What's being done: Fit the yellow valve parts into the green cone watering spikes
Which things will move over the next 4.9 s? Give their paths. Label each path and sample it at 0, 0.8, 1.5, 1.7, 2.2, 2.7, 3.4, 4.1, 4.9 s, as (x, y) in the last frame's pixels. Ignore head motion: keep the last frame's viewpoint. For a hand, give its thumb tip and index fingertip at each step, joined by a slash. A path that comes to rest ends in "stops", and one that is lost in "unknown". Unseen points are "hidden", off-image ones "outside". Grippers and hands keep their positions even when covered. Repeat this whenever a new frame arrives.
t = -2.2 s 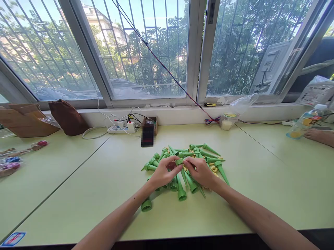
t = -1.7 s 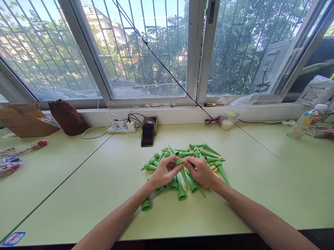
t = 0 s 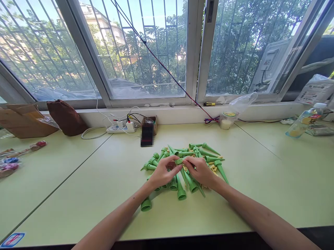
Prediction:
right hand: (184, 161)/(185, 169) (183, 161)/(185, 169) (184, 161)/(182, 164) (184, 160)/(182, 160) (184, 160)/(183, 163) (184, 163)/(182, 158) (183, 162)/(183, 164) (184, 160)/(185, 167) (184, 162)/(182, 159)

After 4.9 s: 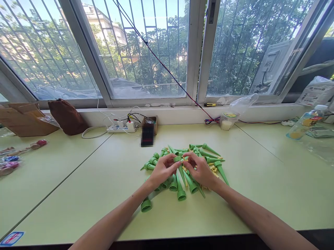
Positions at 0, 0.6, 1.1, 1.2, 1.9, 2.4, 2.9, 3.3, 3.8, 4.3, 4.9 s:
right hand: (184, 162)/(182, 159) (183, 163)/(182, 161) (183, 163)/(182, 163) (183, 163)/(182, 163) (183, 163)/(183, 164) (183, 163)/(182, 163) (183, 163)/(183, 164) (183, 163)/(182, 165) (183, 164)/(183, 166) (182, 167)/(181, 165) (183, 166)/(183, 168)

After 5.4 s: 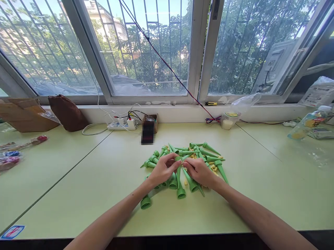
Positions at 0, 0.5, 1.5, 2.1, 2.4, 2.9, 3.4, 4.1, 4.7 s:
green cone watering spike: (178, 168) (179, 168) (180, 164) (180, 158) stops
left hand: (182, 161)/(179, 163) (182, 161)/(180, 159) (183, 162)/(180, 154) (183, 164)/(181, 155) (181, 161)/(180, 155) (177, 154)/(181, 152) stops

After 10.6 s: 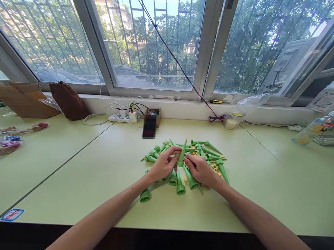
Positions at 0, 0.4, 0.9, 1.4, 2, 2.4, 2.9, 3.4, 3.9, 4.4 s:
left hand: (180, 155)/(183, 152) (180, 155)/(183, 153) (180, 155)/(182, 153) (181, 155)/(183, 153) (181, 155)/(183, 153) (182, 155)/(184, 153) (181, 155)/(184, 152) (182, 156)/(184, 153) (180, 155)/(184, 155) (181, 154)/(183, 160)

